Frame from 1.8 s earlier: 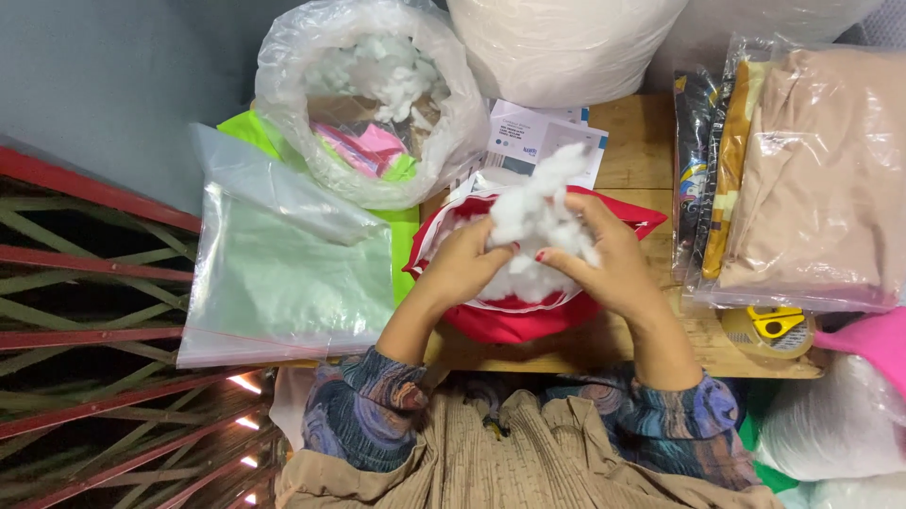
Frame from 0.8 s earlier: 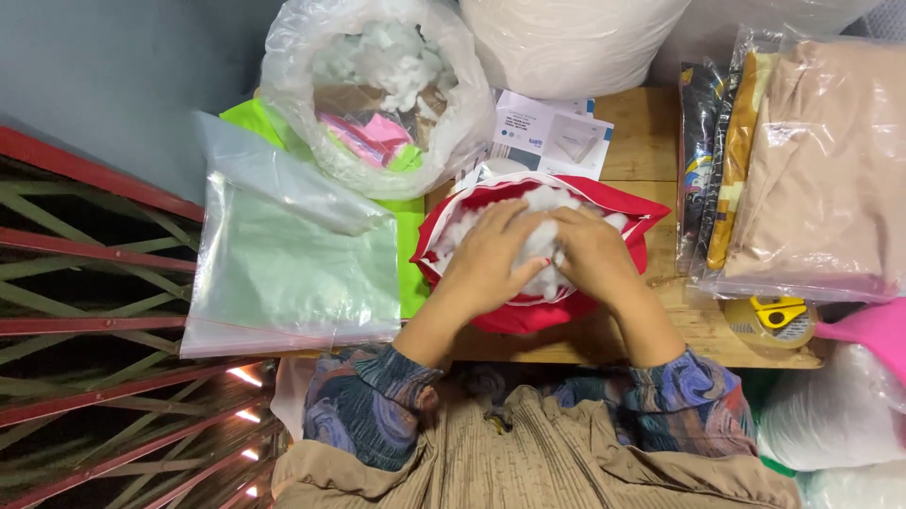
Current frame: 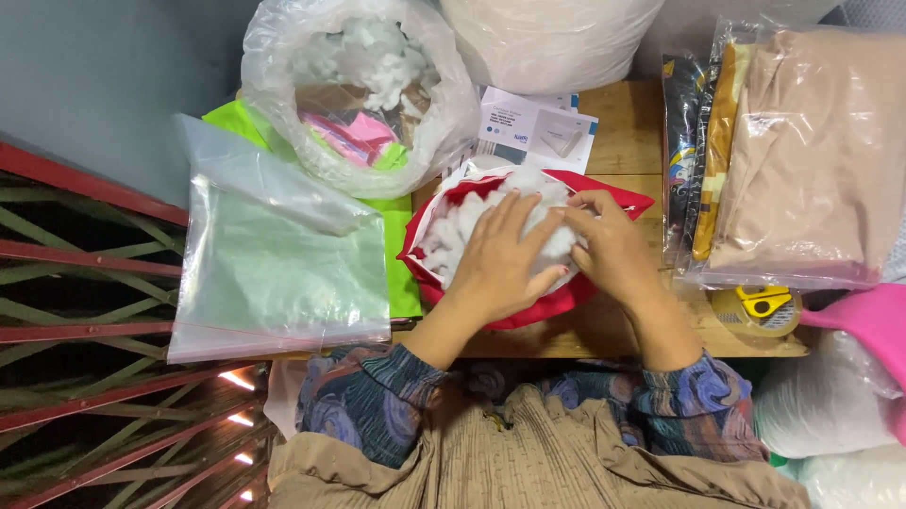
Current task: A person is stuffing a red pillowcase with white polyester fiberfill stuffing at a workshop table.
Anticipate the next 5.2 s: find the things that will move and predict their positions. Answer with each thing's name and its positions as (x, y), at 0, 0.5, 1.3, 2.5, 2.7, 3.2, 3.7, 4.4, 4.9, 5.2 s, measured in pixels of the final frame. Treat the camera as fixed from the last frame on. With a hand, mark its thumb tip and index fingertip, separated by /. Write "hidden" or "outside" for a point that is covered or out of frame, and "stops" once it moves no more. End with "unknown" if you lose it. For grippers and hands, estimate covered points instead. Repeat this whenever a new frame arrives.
white fiberfill stuffing clump: (507, 229) (525, 238) (512, 233) (509, 231) (509, 233) (519, 232) (516, 246) (522, 238) (514, 250) (522, 244)
left hand: (559, 270)/(561, 212) (489, 247)/(493, 241) (519, 259)/(525, 222) (559, 260)/(549, 234) (553, 267)/(544, 251) (531, 229)/(529, 188) (491, 262)/(491, 241) (527, 234)/(513, 188) (487, 253)/(482, 228) (499, 243)/(502, 205)
right hand: (572, 247)/(557, 222) (586, 227)/(576, 220) (538, 237)/(527, 212) (580, 231)/(577, 203) (571, 233)/(544, 219) (549, 220)/(551, 180) (540, 235)/(539, 231) (545, 212)/(542, 176) (541, 237)/(546, 213) (552, 228)/(554, 194)

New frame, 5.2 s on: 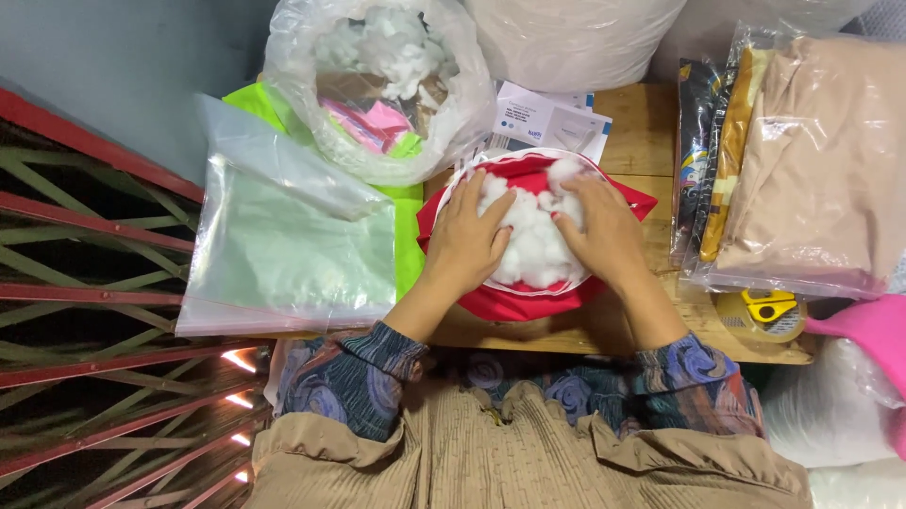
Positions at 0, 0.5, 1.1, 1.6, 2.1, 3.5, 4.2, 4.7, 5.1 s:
white fiberfill stuffing clump: (529, 233) (518, 229) (526, 221) (529, 224) (524, 230) (535, 226) (512, 221) (546, 223) (526, 230)
left hand: (507, 230)/(512, 193) (500, 252)/(502, 217) (527, 245)/(528, 197) (520, 247)/(522, 216) (515, 258)/(516, 212) (533, 239)/(533, 196) (570, 219)/(576, 183) (548, 202)/(547, 170) (527, 241)/(524, 208)
right hand: (560, 219)/(564, 186) (524, 245)/(524, 198) (529, 246)/(525, 200) (541, 234)/(530, 206) (526, 233)/(530, 196) (551, 233)/(549, 186) (589, 236)/(585, 198) (616, 213)/(604, 180) (539, 225)/(538, 188)

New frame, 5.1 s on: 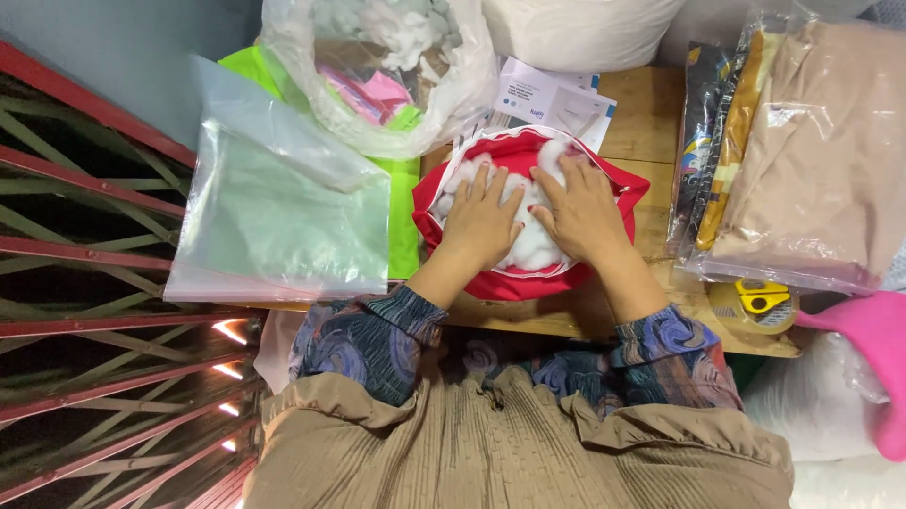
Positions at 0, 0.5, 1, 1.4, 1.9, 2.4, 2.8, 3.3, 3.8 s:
white fiberfill stuffing clump: (521, 212) (520, 215) (511, 204) (509, 200) (508, 203) (516, 202) (513, 198) (534, 199) (522, 211)
left hand: (521, 224)/(520, 190) (504, 225)/(510, 189) (564, 224)/(570, 168) (555, 226)/(553, 190) (558, 245)/(551, 197) (587, 244)/(591, 186) (573, 236)/(578, 197) (556, 196)/(555, 173) (513, 230)/(515, 195)
right hand: (534, 208)/(535, 170) (542, 212)/(544, 169) (573, 232)/(566, 191) (561, 228)/(557, 205) (568, 226)/(568, 221) (641, 197)/(632, 157) (634, 187)/(624, 178) (614, 173)/(612, 143) (527, 208)/(527, 173)

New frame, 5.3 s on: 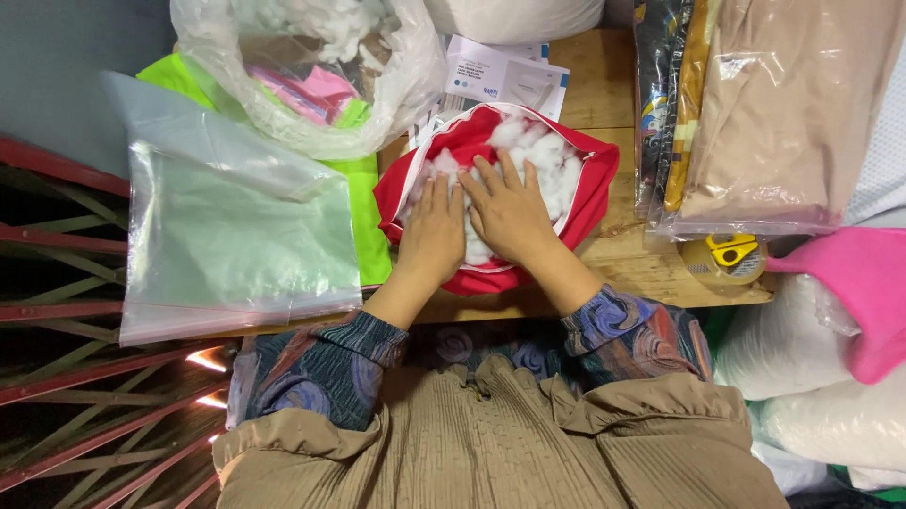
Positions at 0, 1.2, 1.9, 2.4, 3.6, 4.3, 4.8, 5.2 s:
red zippered pillowcase: (493, 201) (498, 199) (496, 197) (489, 202) (495, 202) (491, 200) (526, 198) (526, 208)
white fiberfill stuffing clump: (490, 189) (495, 191) (499, 185) (487, 191) (459, 192) stops
left hand: (457, 222)/(456, 187) (537, 225)/(509, 148) (508, 210)/(496, 154) (532, 215)/(534, 151) (591, 175)/(592, 171) (574, 163)/(567, 168) (499, 144)/(497, 151) (490, 203)/(485, 195)
right hand: (474, 208)/(464, 174) (514, 183)/(514, 149) (508, 186)/(530, 133) (574, 160)/(568, 134) (612, 172)/(601, 159) (623, 149)/(615, 141) (700, 131)/(690, 121) (622, 141)/(624, 125)

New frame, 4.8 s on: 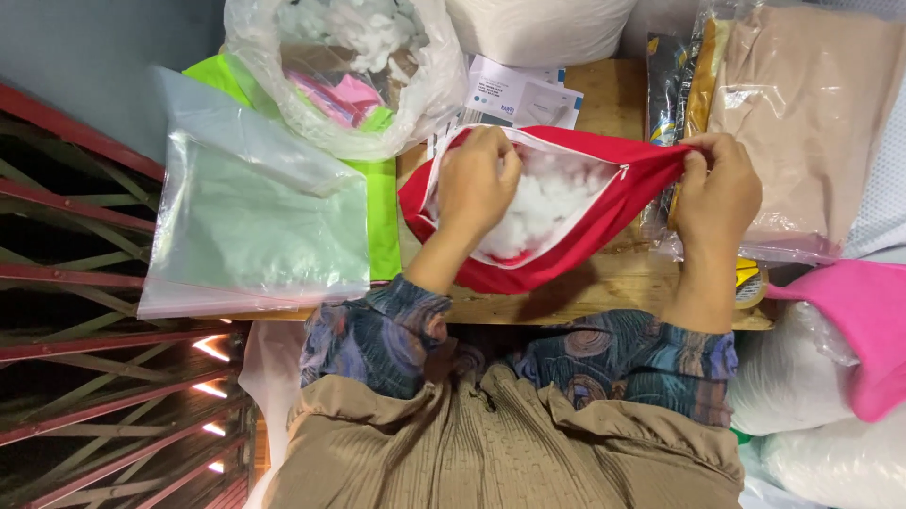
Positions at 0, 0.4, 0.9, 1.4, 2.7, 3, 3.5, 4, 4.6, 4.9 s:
red zippered pillowcase: (531, 209) (529, 216) (527, 214) (533, 213) (515, 206) (504, 205) (514, 210) (513, 202) (501, 211) (502, 207)
white fiberfill stuffing clump: (529, 202) (529, 202) (504, 205) (500, 204) (481, 184) (490, 193) (499, 195) (480, 190) (478, 184) (470, 182)
left hand: (508, 155)/(506, 161) (496, 210)/(492, 201) (481, 235)/(498, 209) (497, 215)/(495, 205) (438, 191)/(438, 186) (494, 183)/(485, 145) (490, 200)/(485, 161) (479, 227)/(481, 178) (534, 230)/(541, 204) (563, 233)/(561, 226)
right hand: (696, 156)/(687, 146) (622, 159)/(624, 144) (530, 211)/(529, 171) (503, 214)/(493, 179) (522, 217)/(518, 195) (536, 177)/(540, 147) (518, 203)/(519, 160) (504, 238)/(499, 175) (591, 212)/(582, 193) (598, 208)/(600, 198)

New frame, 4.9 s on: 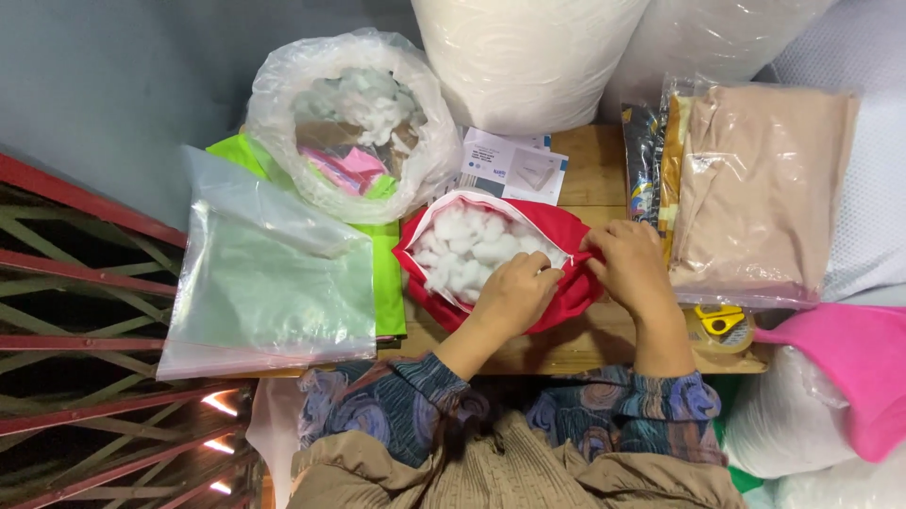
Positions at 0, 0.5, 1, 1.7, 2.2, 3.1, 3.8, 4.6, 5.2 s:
red zippered pillowcase: (498, 263) (493, 267) (498, 263) (506, 254) (526, 158) (520, 242) (496, 221) (507, 249) (511, 247)
white fiberfill stuffing clump: (473, 250) (473, 250) (459, 244) (485, 237) (452, 110) hidden hidden hidden hidden
left hand: (555, 287)/(553, 280) (560, 273)/(549, 269) (532, 246)/(522, 238) (416, 223)/(419, 220) (328, 46)/(326, 53) (460, 277)/(468, 255) (417, 206)/(403, 177) (507, 249)/(494, 218) (498, 204)/(502, 182)
right hand: (587, 261)/(588, 252) (573, 276)/(570, 265) (583, 248)/(586, 238) (600, 211)/(597, 205) (787, 74)/(769, 60) (552, 273)/(555, 262) (586, 273)/(609, 280) (545, 317)/(542, 311) (541, 319)/(537, 318)

